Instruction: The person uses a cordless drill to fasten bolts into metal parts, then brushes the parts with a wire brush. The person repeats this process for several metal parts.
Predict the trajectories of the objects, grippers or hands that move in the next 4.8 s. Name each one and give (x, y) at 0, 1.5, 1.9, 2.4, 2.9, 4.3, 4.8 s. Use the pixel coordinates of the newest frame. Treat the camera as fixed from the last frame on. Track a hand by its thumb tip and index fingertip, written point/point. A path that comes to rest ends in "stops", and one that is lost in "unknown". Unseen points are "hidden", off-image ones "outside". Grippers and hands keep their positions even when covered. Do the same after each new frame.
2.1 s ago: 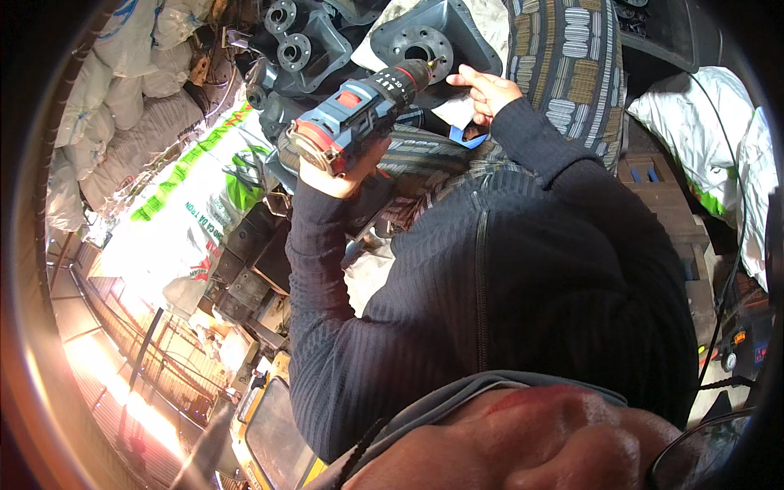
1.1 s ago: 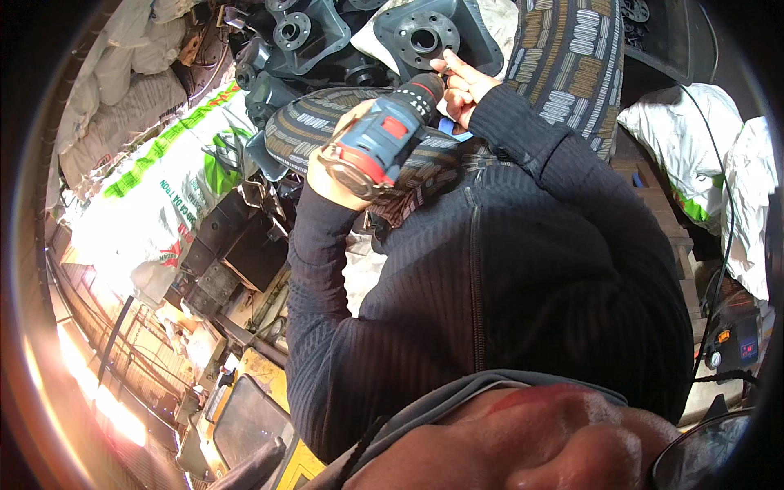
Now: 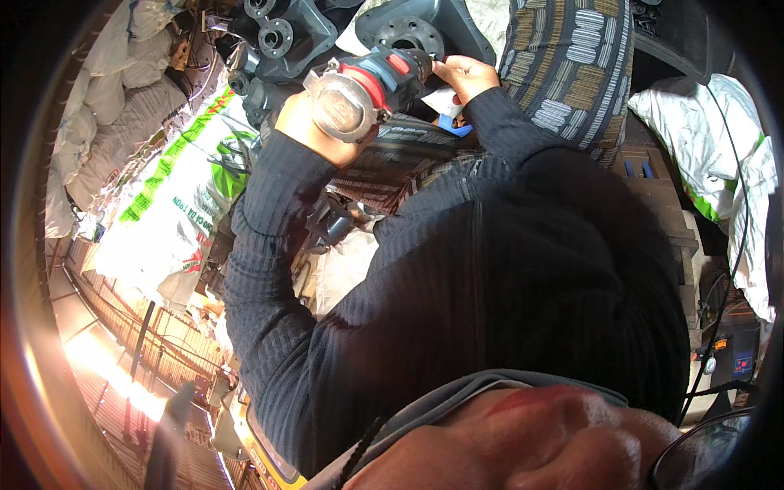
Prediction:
blue and red cordless drill: (368, 88) (369, 175) (352, 180) (354, 178) (353, 143) (355, 125) (379, 164)
handful of small bolts: hidden (457, 99) (456, 102) (454, 103) hidden hidden (470, 81)
left hand: (375, 124)/(367, 97) (393, 197)/(372, 164) (380, 198)/(369, 180) (379, 197)/(369, 173) (372, 172)/(350, 131) (383, 155)/(362, 126) (404, 191)/(380, 152)
right hand: (430, 65)/(435, 74) (453, 73)/(424, 64) (442, 76)/(420, 79) (437, 78)/(429, 82) (451, 62)/(440, 70) (456, 33)/(452, 31) (481, 55)/(439, 48)

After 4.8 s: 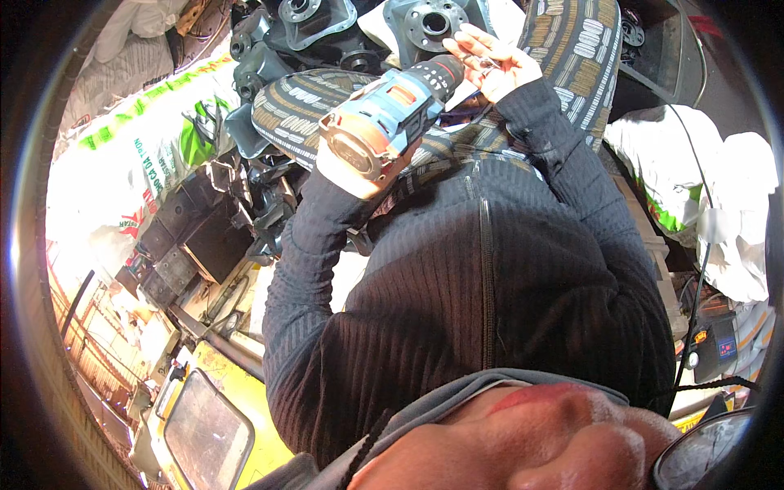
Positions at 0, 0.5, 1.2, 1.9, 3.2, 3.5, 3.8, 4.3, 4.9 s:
blue and red cordless drill: (388, 113) (381, 113) (362, 105) (367, 106) (394, 109) (390, 101) (365, 67) (360, 41) (380, 44)
handful of small bolts: (486, 64) (486, 66) (474, 75) (467, 66) (447, 59) (444, 56) hidden hidden hidden
left hand: (404, 150)/(397, 97) (402, 147)/(400, 107) (385, 135)/(380, 103) (388, 127)/(389, 89) (410, 127)/(383, 67) (412, 119)/(386, 57) (385, 91)/(376, 38) (377, 53)/(384, 19) (389, 57)/(390, 25)
right hand: (501, 44)/(467, 30) (508, 52)/(466, 30) (460, 47)/(441, 50) (459, 45)/(436, 44) (447, 24)/(426, 23) (445, 23)/(420, 26) (481, 36)/(468, 35) (439, 46)/(443, 50) (442, 43)/(448, 47)

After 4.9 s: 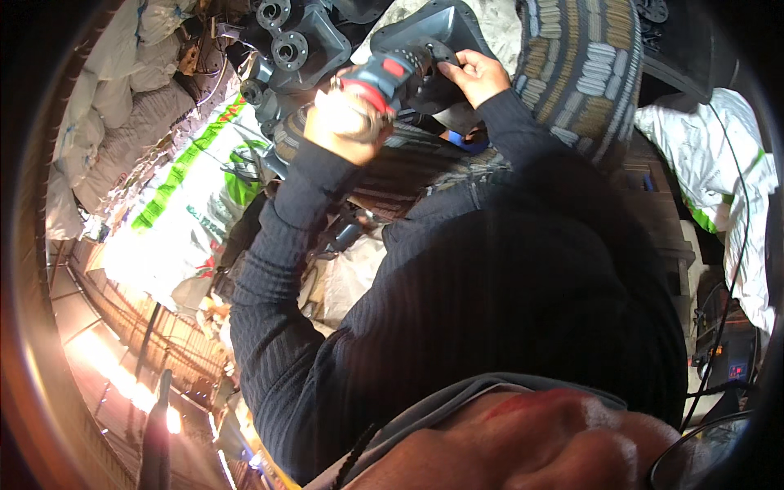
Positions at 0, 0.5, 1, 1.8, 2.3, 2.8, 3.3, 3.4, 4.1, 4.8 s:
blue and red cordless drill: (377, 88) (431, 203) (418, 205) stops
dark square horn with flange: (435, 47) (392, 76) (294, 147) (276, 106) hidden hidden hidden hidden hidden hidden
dark square horn: hidden hidden hidden hidden (405, 192) (410, 185) (367, 186) (356, 187) (246, 197) (448, 53)
left hand: (385, 122)/(375, 85) (412, 237)/(406, 200) (262, 184)/(269, 162) (260, 148)/(257, 140) (313, 152)/(320, 145) (419, 182)/(414, 180) (421, 172)/(421, 178) (411, 169)/(410, 174) (258, 216)/(251, 218) (433, 74)/(427, 64)
right hand: (440, 68)/(449, 66) (421, 37)/(431, 40) (485, 52)/(487, 41) (515, 40)/(520, 27) (445, 98)/(454, 98) (458, 74)/(442, 63) outside unknown

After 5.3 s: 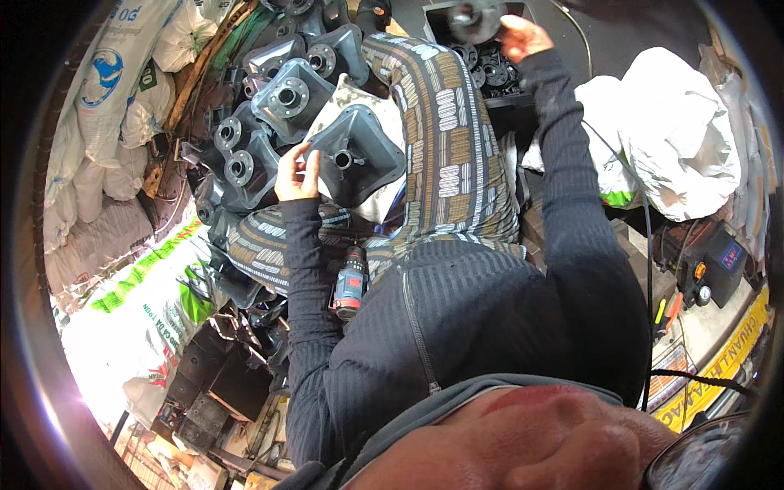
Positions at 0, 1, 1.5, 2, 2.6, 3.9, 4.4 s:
blue and red cordless drill: (350, 284) (350, 284) (340, 277) (320, 262) (315, 267) (283, 210) (271, 196)
round flange ring with holes: (474, 20) (340, 159) (340, 159) (340, 159) (340, 159) (350, 161) (338, 160)
left hand: (321, 156)/(309, 144) (315, 195)/(302, 180) (345, 295)/(323, 273) (344, 274)/(323, 246) (336, 273)/(323, 255) (303, 232)/(285, 208) (292, 219)/(262, 198)
right hand: (497, 29)/(491, 30) (372, 139)/(361, 136) (350, 161)/(348, 160) (353, 158)/(353, 166) (346, 166)/(349, 180) (362, 157)/(367, 146) (347, 144)/(352, 145)

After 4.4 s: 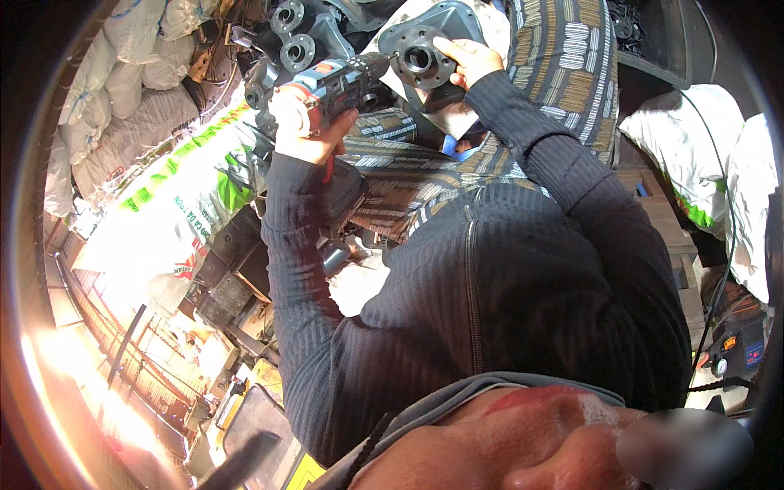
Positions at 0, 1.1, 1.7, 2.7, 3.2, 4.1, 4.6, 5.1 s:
blue and red cordless drill: (328, 92) (347, 86) (342, 118) (377, 151) (356, 83) (325, 105) (324, 110) (334, 101)
left hand: (353, 119)/(318, 91) (366, 109)/(360, 83) (376, 137)/(362, 110) (407, 172)/(399, 143) (376, 116)/(365, 86) (359, 134)/(348, 108) (357, 132)/(347, 108) (366, 129)/(343, 97)
right hand: (434, 44)/(440, 46) (438, 54)/(452, 56) (468, 34)/(462, 27) (455, 58)/(438, 59) (457, 52)/(462, 51) (434, 68)/(444, 57) (435, 28)/(448, 48) (443, 35)/(453, 54)

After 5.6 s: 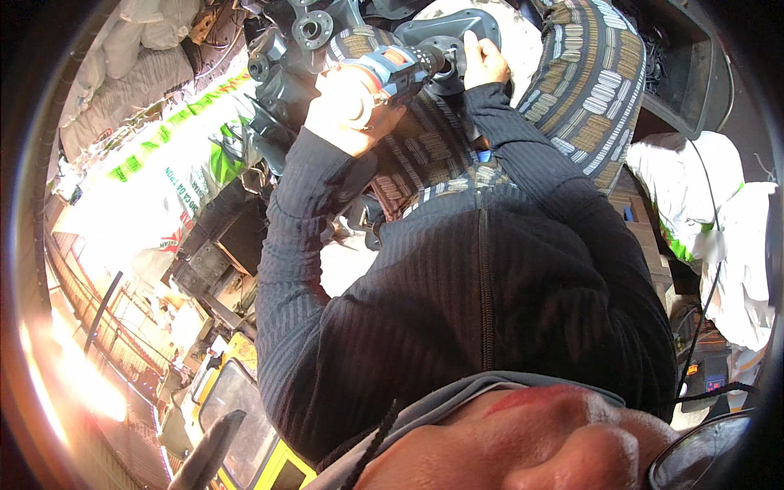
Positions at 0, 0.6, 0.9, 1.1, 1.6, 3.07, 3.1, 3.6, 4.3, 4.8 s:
blue and red cordless drill: (382, 81) (400, 77) (397, 86) (401, 71) (382, 148) (374, 148) (375, 143) (407, 108) (417, 107) (391, 168)
dark square horn: (451, 42) (450, 40) (450, 41) (449, 40) (444, 60) (444, 60) (444, 60) (450, 49) (452, 46) (443, 54)
handful of small bolts: hidden hidden hidden hidden (513, 77) hidden hidden hidden hidden (498, 99)
left hand: (389, 109)/(390, 70) (398, 110)/(388, 85) (397, 111)/(387, 88) (404, 104)/(393, 82) (408, 179)/(408, 151) (387, 177)/(387, 141) (388, 172)/(387, 139) (393, 151)/(398, 130) (426, 136)/(423, 96) (413, 193)/(411, 169)
right hand: (466, 37)/(473, 57) (463, 42)/(472, 64) (464, 45)/(472, 64) (464, 40)/(472, 58) (516, 59)/(496, 40) (484, 79)/(474, 77) (487, 77)/(478, 74) (469, 59)/(464, 64) (468, 59)/(467, 70) (503, 82)/(484, 61)

